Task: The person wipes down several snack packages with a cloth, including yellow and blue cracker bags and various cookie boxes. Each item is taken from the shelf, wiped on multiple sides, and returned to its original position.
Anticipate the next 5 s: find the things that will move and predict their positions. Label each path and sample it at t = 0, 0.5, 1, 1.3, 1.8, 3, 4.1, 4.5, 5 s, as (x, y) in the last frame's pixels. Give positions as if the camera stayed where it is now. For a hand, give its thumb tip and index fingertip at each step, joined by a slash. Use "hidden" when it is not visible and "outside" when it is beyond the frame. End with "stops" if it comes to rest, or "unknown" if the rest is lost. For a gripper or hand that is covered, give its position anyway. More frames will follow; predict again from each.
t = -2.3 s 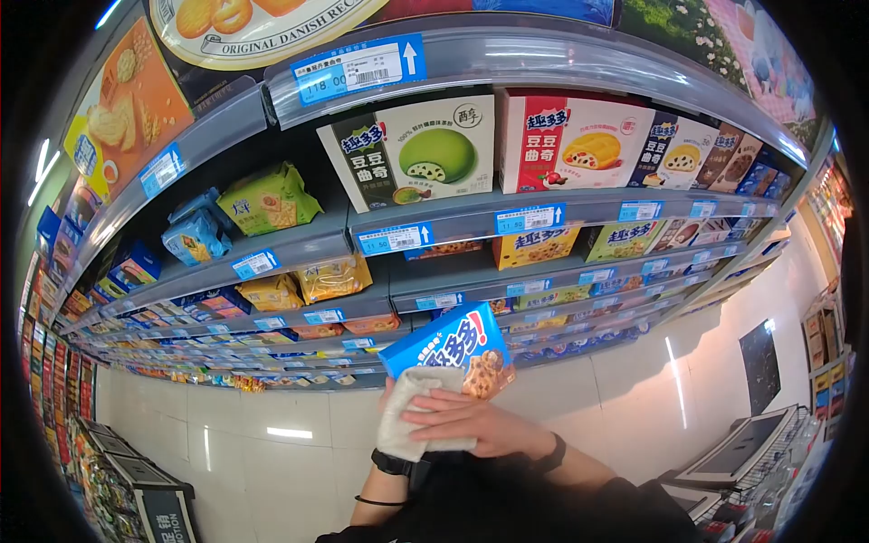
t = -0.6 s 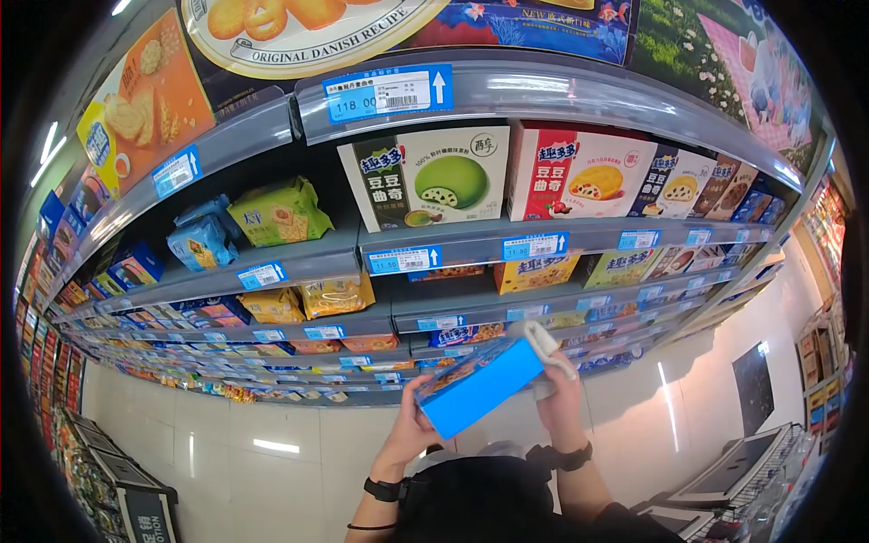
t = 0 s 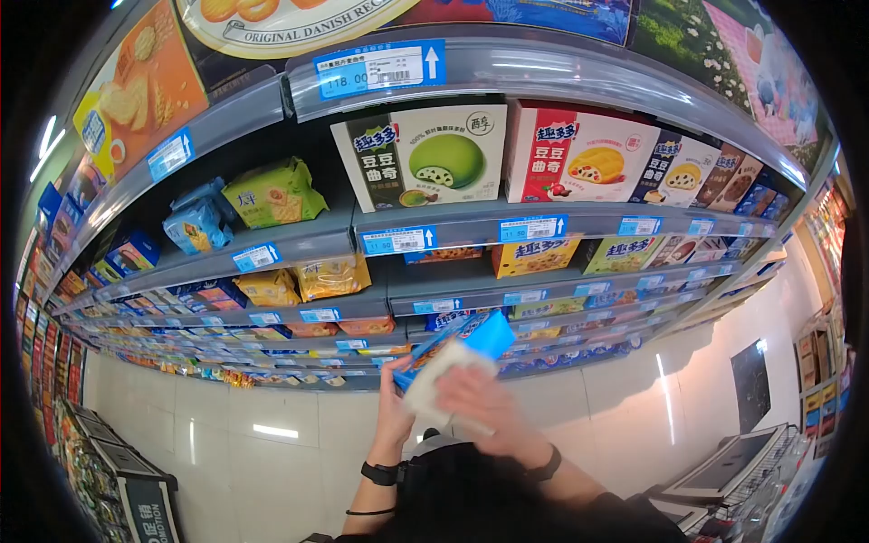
blue Chips Ahoy cookie box: (464, 345) (449, 354) (439, 367) (468, 348) (463, 377) (417, 361) (423, 376) (435, 376) (456, 344)
white folded cloth: (445, 383) (464, 367) (479, 353) (444, 393) (526, 333) (483, 347) (451, 347) (492, 321) (529, 327)
left hand: (421, 380)/(410, 361) (435, 396)/(408, 361) (437, 398)/(410, 364) (437, 390)/(415, 359) (438, 404)/(410, 360) (359, 372)/(414, 346) (400, 384)/(423, 365) (401, 400)/(420, 367) (413, 369)/(436, 367)
right hand: (464, 429)/(435, 409) (478, 403)/(455, 380) (484, 400)/(459, 382) (461, 426)/(431, 412) (529, 354)/(525, 334) (490, 391)/(465, 359) (461, 384)/(444, 353) (492, 348)/(486, 321) (537, 339)/(529, 315)

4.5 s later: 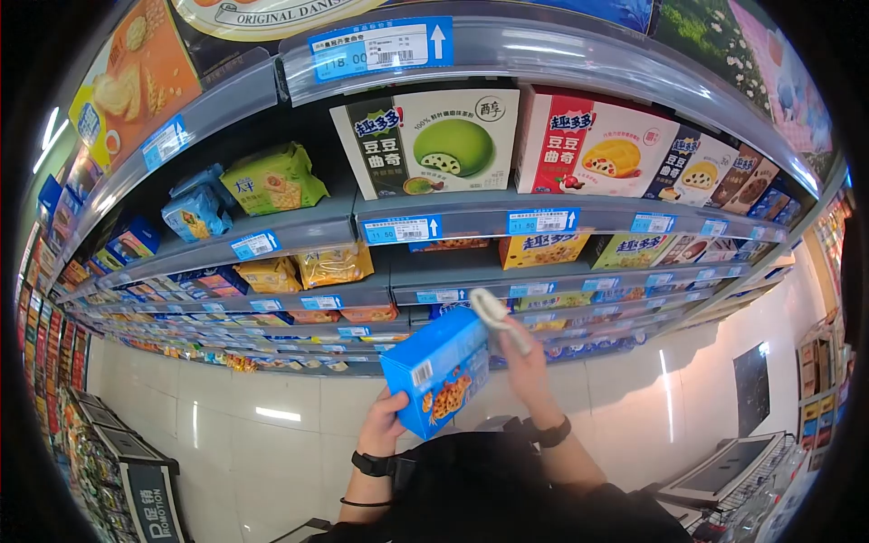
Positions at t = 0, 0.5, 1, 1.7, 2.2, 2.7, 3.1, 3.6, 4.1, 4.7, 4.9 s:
blue Chips Ahoy cookie box: (436, 371) (459, 338) (434, 351) (447, 336) (429, 372) (419, 372) (417, 371) (462, 354) (445, 355) (428, 362) (466, 341)
white folded cloth: (497, 316) (535, 325) (490, 327) (427, 393) (481, 349) (475, 359) (471, 380) (525, 324) (540, 326) (453, 341) (438, 363)
left hand: (401, 395)/(421, 360) (414, 362)/(438, 360) (382, 344)/(416, 335) (393, 366)/(416, 352) (395, 380)/(414, 361) (371, 377)/(408, 354) (369, 369)/(406, 351) (429, 385)/(400, 328) (442, 378)/(409, 342) (436, 369)/(415, 344) (445, 372)/(424, 347)
right hand: (496, 344)/(491, 316) (542, 337)/(535, 312) (493, 365)/(482, 330) (451, 420)/(422, 399) (501, 378)/(486, 355) (496, 390)/(479, 373) (498, 409)/(480, 393) (536, 336)/(523, 322) (541, 339)/(538, 323) (467, 368)/(455, 344) (453, 389)/(433, 374)

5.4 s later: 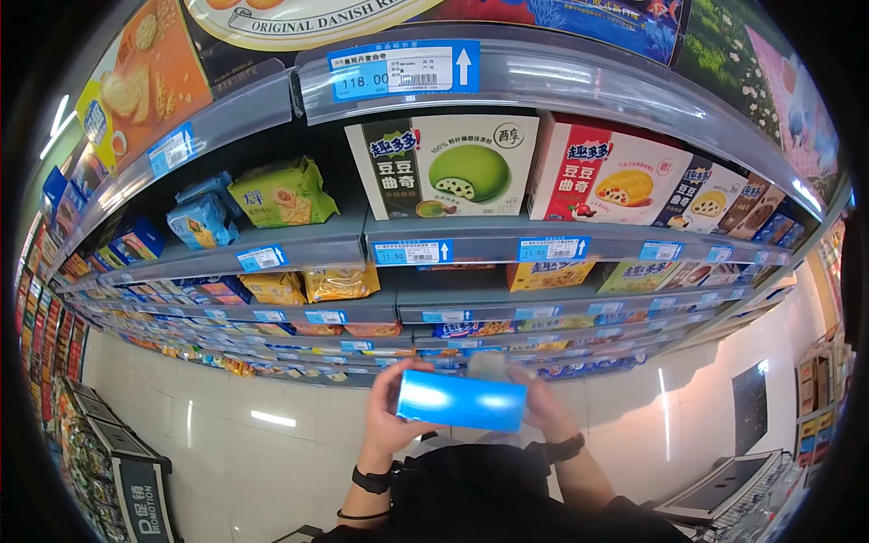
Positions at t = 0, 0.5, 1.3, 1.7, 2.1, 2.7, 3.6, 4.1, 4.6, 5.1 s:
blue Chips Ahoy cookie box: (462, 402) (471, 356) (464, 304) (454, 292) (454, 282) stops
yellow Chips Ahoy cookie box: (550, 276) (550, 276) (550, 276) (550, 276) (550, 276) (550, 276) (555, 276) (568, 293) (562, 348) (567, 341)
white folded cloth: (492, 372) (536, 355) (495, 350) (490, 333) (476, 318) (562, 318) (577, 312) (581, 343) (595, 389) (650, 332)
left hand: (450, 425)/(412, 362) (423, 374)/(424, 352) (432, 339)/(410, 295) (421, 310)/(404, 277) (418, 300)/(403, 272) (490, 310)/(484, 290) (536, 304)/(502, 278) (532, 345)/(514, 320) (521, 367)/(528, 339) (514, 350)/(551, 326)
right hand: (512, 370)/(497, 368) (518, 365)/(517, 348) (505, 351)/(502, 334) (496, 331)/(493, 320) (488, 316)/(488, 298) (569, 319)/(570, 306) (583, 313)/(578, 302) (588, 348)/(589, 333) (612, 377)/(604, 355) (647, 360)/(657, 341)

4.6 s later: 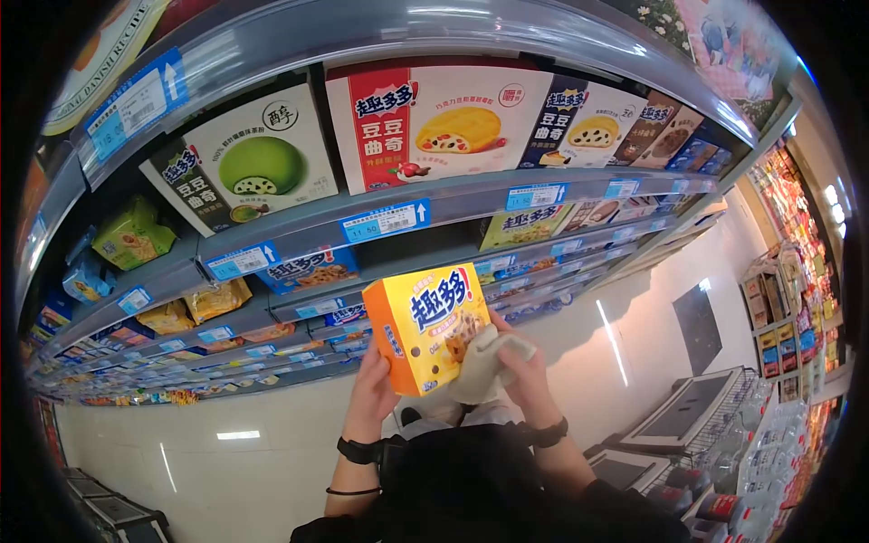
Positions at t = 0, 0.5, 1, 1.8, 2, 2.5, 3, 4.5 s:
yellow Chips Ahoy cookie box: (429, 327) (435, 318) (450, 318) (444, 322) (455, 351) (445, 353) (429, 344) (412, 335)
white folded cloth: (483, 364) (532, 295) (517, 291) (472, 356) (501, 299) (502, 296) (498, 310) (498, 363)
left hand: (383, 358)/(392, 323) (369, 342)/(414, 304) (388, 341)/(426, 303) (387, 359)/(417, 326) (421, 368)/(437, 338) (387, 373)/(414, 342) (364, 374)/(397, 336) (380, 363)/(396, 337)
right hand: (499, 349)/(490, 323) (535, 327)/(542, 305) (519, 335)/(511, 306) (489, 395)/(471, 390) (508, 334)/(503, 305) (502, 334)/(493, 313) (499, 340)/(493, 320) (525, 382)/(512, 370)

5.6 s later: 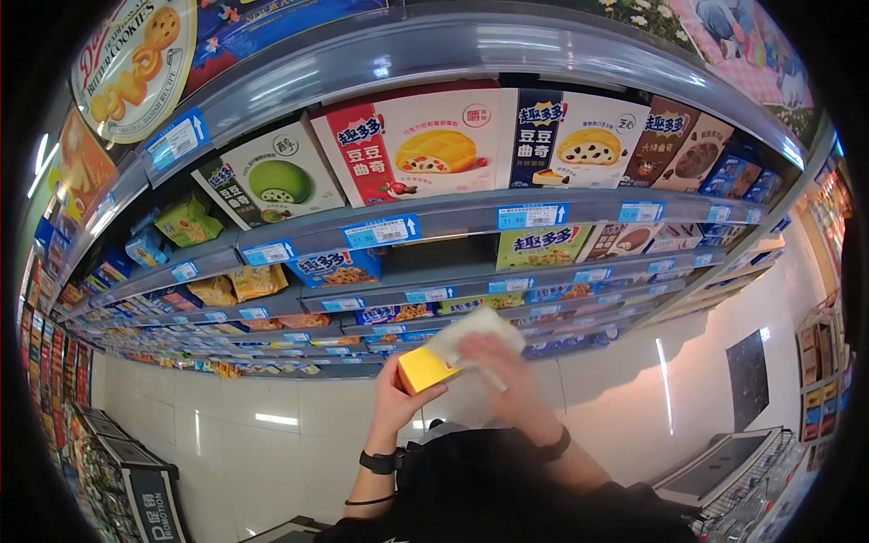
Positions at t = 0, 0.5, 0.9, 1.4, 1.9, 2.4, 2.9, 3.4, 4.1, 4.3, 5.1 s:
yellow Chips Ahoy cookie box: (434, 364) (436, 358) (423, 335) (424, 359) (425, 366) (441, 374) (422, 343) (425, 341) (416, 363) (392, 369) (431, 367)
white folded cloth: (475, 339) (478, 322) (520, 339) (473, 344) (456, 331) (469, 306) (464, 349) (460, 344) (466, 371) (441, 384) (428, 411)
left hand: (446, 389)/(424, 360) (434, 386)/(412, 356) (394, 358)/(388, 337) (386, 350)/(404, 338) (384, 359)/(408, 348) (400, 358)/(424, 351) (392, 348)/(422, 342) (398, 352)/(429, 343) (400, 381)/(423, 358) (362, 376)/(403, 348) (375, 372)/(413, 349)
right hand: (482, 374)/(466, 350) (490, 349)/(473, 327) (523, 358)/(523, 342) (491, 370)/(484, 346) (486, 361)/(462, 338) (488, 339)/(474, 317) (485, 380)/(468, 360) (479, 382)/(449, 364) (480, 394)/(474, 378) (463, 416)/(444, 402) (458, 430)/(420, 426)

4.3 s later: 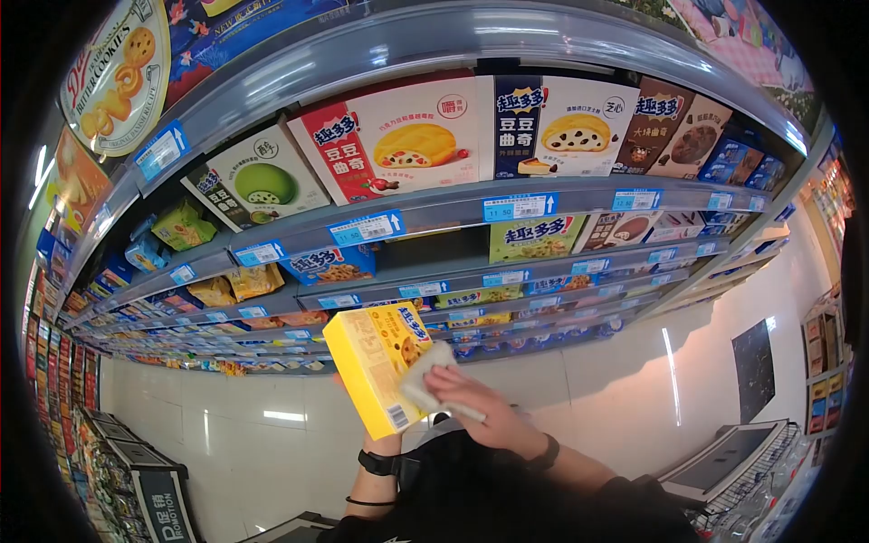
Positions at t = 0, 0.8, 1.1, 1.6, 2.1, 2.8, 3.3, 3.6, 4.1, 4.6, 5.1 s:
yellow Chips Ahoy cookie box: (382, 365) (422, 363) (426, 383) (417, 376) (442, 355) (443, 365) (467, 363) (459, 333) (425, 296) (419, 271) (413, 252)
white folded cloth: (429, 380) (415, 408) (440, 334) (444, 342) (474, 316) (510, 309) (496, 302) (515, 298) (488, 269) (483, 266) (471, 269)
left hand: (351, 373)/(392, 344) (366, 368)/(405, 345) (379, 372)/(411, 355) (361, 365)/(394, 344) (386, 365)/(413, 353) (393, 378)/(419, 358) (365, 359)/(434, 333) (393, 341)/(401, 323) (373, 320)/(374, 283) (391, 292)/(388, 270) (390, 272)/(393, 264)
right hand: (452, 413)/(432, 399) (446, 427)/(406, 423) (453, 377)/(428, 355) (457, 382)/(428, 367) (486, 358)/(476, 327) (517, 319)/(510, 299) (523, 323)/(502, 315) (522, 315)/(510, 302) (490, 284)/(486, 266) (481, 267)/(476, 250) (472, 269)/(475, 248)

